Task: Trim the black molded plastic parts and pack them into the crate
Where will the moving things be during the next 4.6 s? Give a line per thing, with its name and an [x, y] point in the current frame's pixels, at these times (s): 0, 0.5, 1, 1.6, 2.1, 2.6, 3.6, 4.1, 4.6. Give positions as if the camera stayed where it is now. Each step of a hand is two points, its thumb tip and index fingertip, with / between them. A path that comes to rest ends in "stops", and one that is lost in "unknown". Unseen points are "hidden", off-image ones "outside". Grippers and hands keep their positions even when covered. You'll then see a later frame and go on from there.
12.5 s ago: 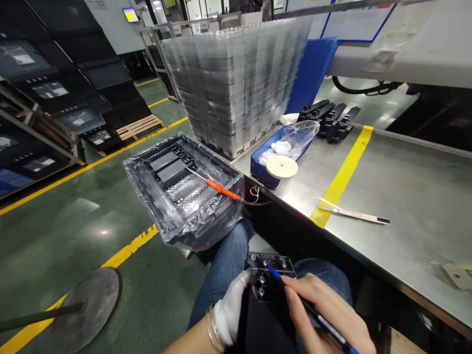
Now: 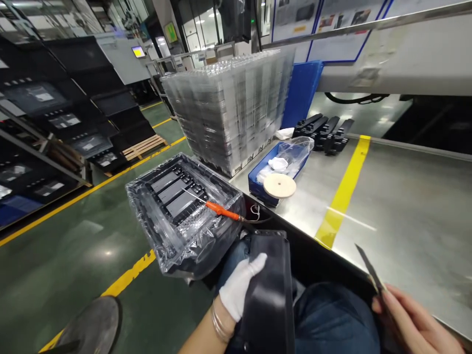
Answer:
black molded plastic housing: [268, 293] [255, 280] [254, 281] [252, 282] [257, 290] [273, 316] [279, 336] [282, 347] outside
trimming knife with cream handle: [378, 283] [294, 305] outside [306, 351] outside [311, 292] [360, 316] [319, 327] [317, 338]
left hand: [266, 254]/[276, 263] [245, 249]/[263, 254] [236, 247]/[254, 254] [232, 244]/[247, 247] [240, 249]/[253, 259] [259, 276]/[279, 280] [275, 283]/[298, 314] unknown
right hand: [374, 300]/[361, 294] [307, 314]/[296, 300] outside outside outside [293, 285]/[295, 291] [358, 323]/[348, 318] [343, 348]/[327, 336] outside/[320, 344]

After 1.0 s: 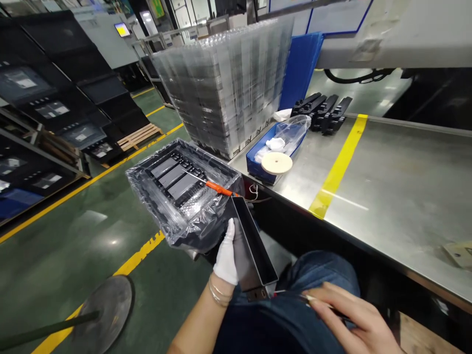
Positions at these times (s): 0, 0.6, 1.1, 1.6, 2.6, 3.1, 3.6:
black molded plastic housing: [252, 248] [250, 248] [255, 254] [269, 271] [274, 284] [276, 293] [279, 302]
trimming knife with cream handle: [306, 297] [296, 292] [291, 297] [301, 248] [341, 260] [306, 271] [305, 280]
left hand: [235, 221]/[252, 225] [231, 218]/[246, 220] [239, 221]/[251, 230] [256, 241]/[274, 246] [271, 245]/[290, 268] unknown
right hand: [315, 298]/[306, 295] [302, 303]/[297, 307] [292, 297]/[290, 308] [286, 243]/[288, 249] [339, 264]/[331, 263] [325, 282]/[313, 277] [319, 293]/[308, 285]

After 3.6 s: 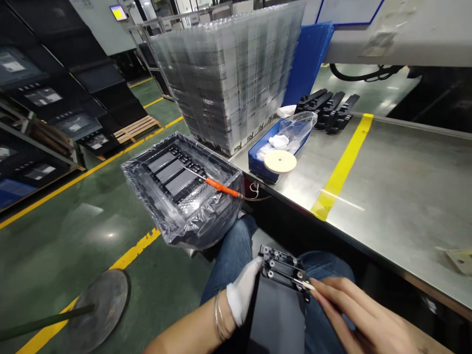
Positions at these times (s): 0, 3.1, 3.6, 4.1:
trimming knife with cream handle: [308, 286] [291, 255] [295, 251] [302, 246]
right hand: [324, 302]/[311, 291] [303, 271]/[290, 251] [303, 265]/[288, 248] [310, 263]/[297, 244]

